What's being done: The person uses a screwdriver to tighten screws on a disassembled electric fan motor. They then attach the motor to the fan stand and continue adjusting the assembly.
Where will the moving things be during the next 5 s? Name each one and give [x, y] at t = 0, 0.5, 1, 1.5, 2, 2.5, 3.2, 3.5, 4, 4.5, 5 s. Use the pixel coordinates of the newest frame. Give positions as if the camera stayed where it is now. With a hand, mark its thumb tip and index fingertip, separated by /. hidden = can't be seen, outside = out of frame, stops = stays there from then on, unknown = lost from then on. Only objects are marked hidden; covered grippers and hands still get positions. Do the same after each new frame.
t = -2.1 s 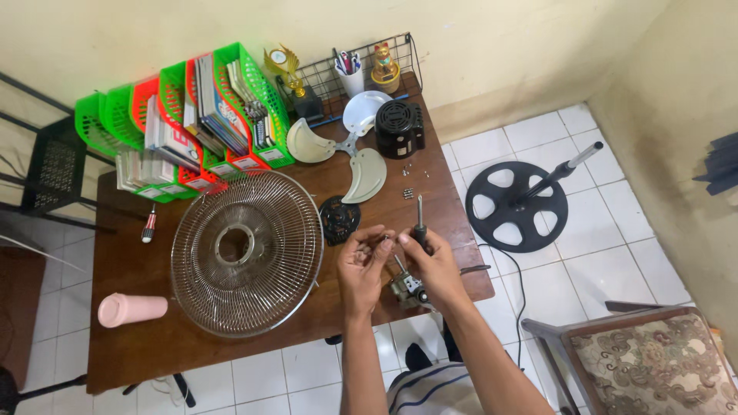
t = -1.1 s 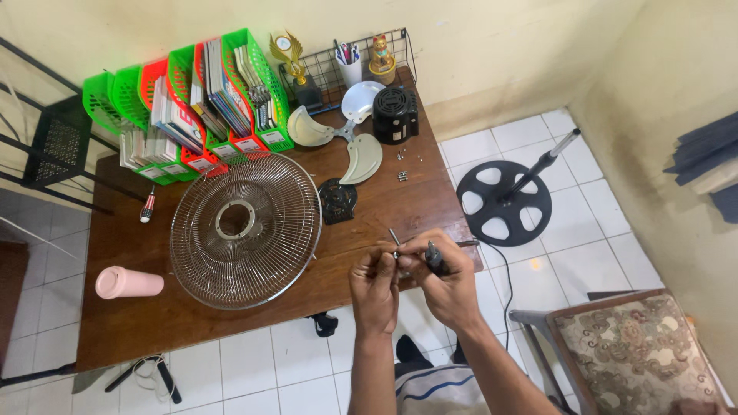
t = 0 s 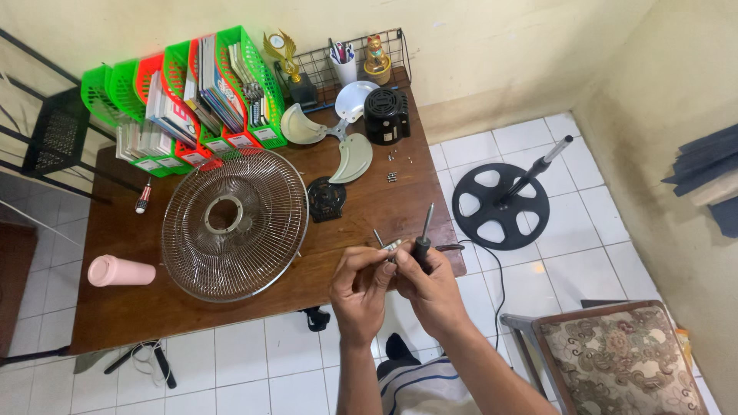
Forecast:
black-handled screwdriver: [423, 240] [423, 238] [423, 247] [422, 246] [410, 270] [419, 269] [424, 269] [430, 269] [428, 263] [399, 254] hidden
small metal screw: [391, 256] [390, 251] [383, 243] [389, 243] [370, 244] [376, 242] [386, 246] [394, 248] [397, 255] hidden hidden
left hand: [392, 265]/[387, 255] [389, 256]/[386, 250] [375, 242]/[385, 247] [381, 244]/[389, 249] [361, 243]/[361, 232] [370, 248]/[370, 234] [387, 253]/[384, 246] [397, 256]/[392, 248] [398, 262]/[393, 253] [389, 259]/[388, 252] [386, 266]/[386, 254]
right hand: [403, 252]/[395, 257] [399, 251]/[391, 254] [391, 255]/[388, 246] [395, 249]/[397, 243] [413, 284]/[411, 259] [421, 280]/[418, 259] [431, 275]/[422, 262] [436, 275]/[430, 262] [431, 268]/[429, 257] [402, 257]/[414, 261] [398, 255]/[405, 257]

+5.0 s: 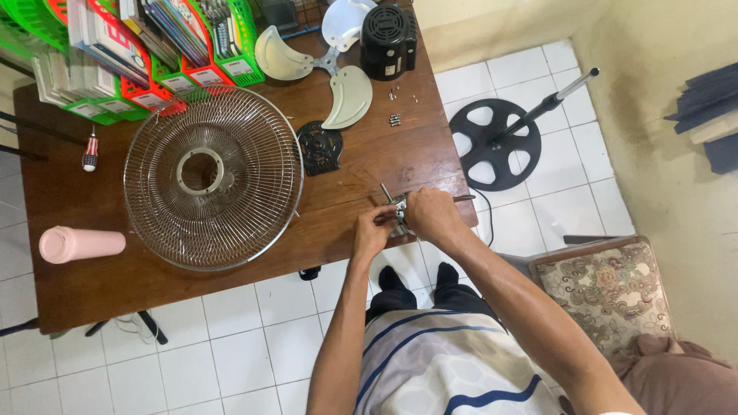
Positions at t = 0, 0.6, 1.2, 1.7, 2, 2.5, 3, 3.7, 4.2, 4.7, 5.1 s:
right hand: [413, 212]/[420, 214] [404, 209]/[409, 204] [405, 219]/[400, 194] [406, 234]/[398, 203] [408, 236]/[387, 207] [402, 215]/[409, 211] [414, 228]/[406, 204] [411, 217]/[407, 198] [408, 204]/[412, 202] [404, 206]/[393, 193] [407, 210]/[409, 195]

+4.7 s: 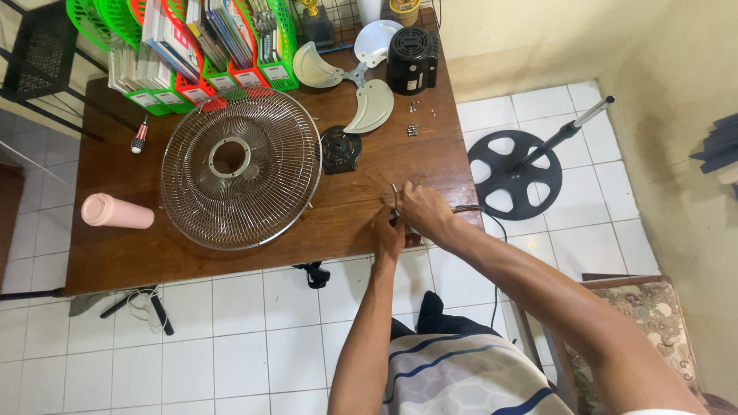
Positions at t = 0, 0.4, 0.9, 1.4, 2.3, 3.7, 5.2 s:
right hand: [409, 209]/[399, 195] [412, 213]/[414, 199] [412, 216]/[413, 201] [412, 213]/[409, 194] [418, 226]/[408, 203] [418, 210]/[422, 207] [405, 200]/[415, 196]

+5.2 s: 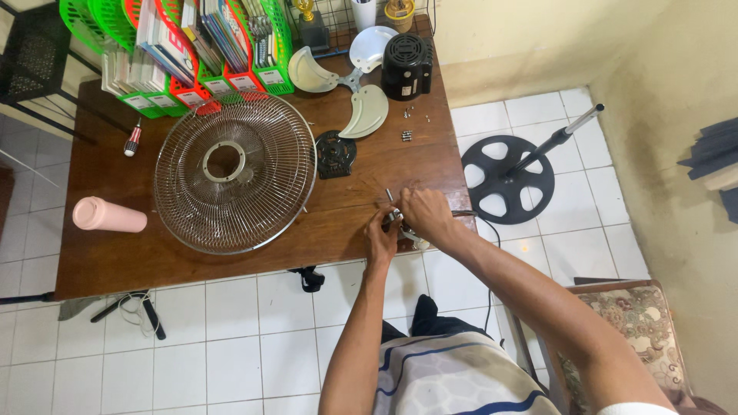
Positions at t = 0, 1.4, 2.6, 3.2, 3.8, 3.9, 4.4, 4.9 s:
right hand: [399, 204]/[408, 200] [411, 209]/[412, 203] [410, 218]/[414, 217] [413, 216]/[416, 197] [412, 213]/[418, 214] [414, 213]/[418, 213] [414, 217]/[415, 193] [409, 219]/[418, 219]

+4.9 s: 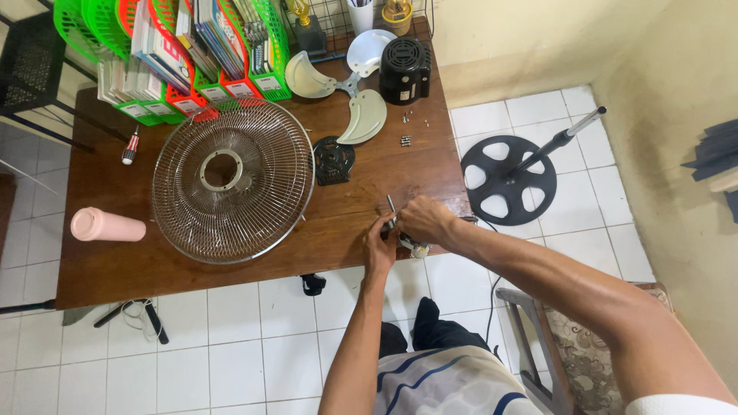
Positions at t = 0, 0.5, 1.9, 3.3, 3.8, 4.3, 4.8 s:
left hand: [396, 229]/[392, 215] [397, 227]/[392, 214] [398, 230]/[393, 217] [393, 229]/[390, 217] [391, 235]/[388, 222] [389, 230]/[386, 223] [387, 236]/[382, 227]
right hand: [409, 224]/[419, 224] [417, 221]/[419, 220] [416, 220]/[428, 222] [407, 247]/[408, 241] [400, 235]/[407, 234] [399, 250]/[403, 239] [380, 233]/[380, 235]

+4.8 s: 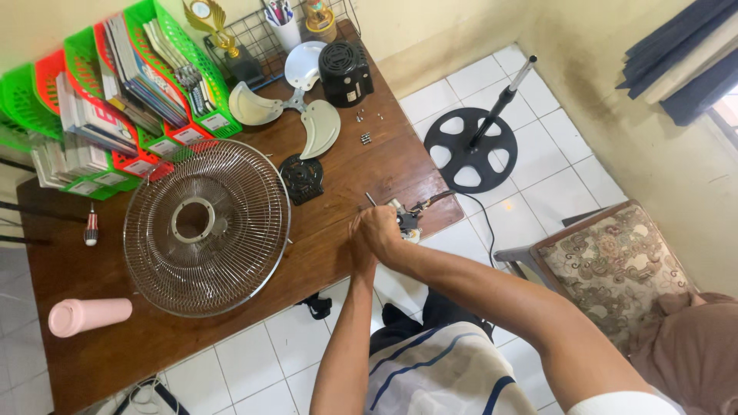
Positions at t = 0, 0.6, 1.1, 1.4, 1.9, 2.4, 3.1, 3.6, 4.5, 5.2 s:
black-handled screwdriver: hidden [414, 201] [409, 181] [392, 163] [386, 159] [386, 156] [384, 157] [384, 157] [384, 157] hidden
metal fan motor: [398, 222] [392, 223] [394, 226] [394, 226] [394, 226] [394, 226] [394, 226] [384, 220] [395, 220] [445, 128]
left hand: [380, 226]/[373, 220] [384, 225]/[376, 211] [382, 193]/[374, 188] [390, 176]/[382, 168] [390, 183]/[388, 174] [391, 185]/[382, 175] [358, 190]/[349, 181] [354, 219]/[358, 230] [376, 214]/[376, 215] [429, 141]/[404, 116]
right hand: [372, 226]/[373, 228] [418, 204]/[415, 207] [412, 188]/[408, 183] [395, 171]/[395, 164] [389, 162]/[392, 160] [389, 162]/[399, 159] [401, 165]/[403, 166] [389, 191]/[397, 194] [398, 202]/[401, 196] [464, 132]/[466, 99]

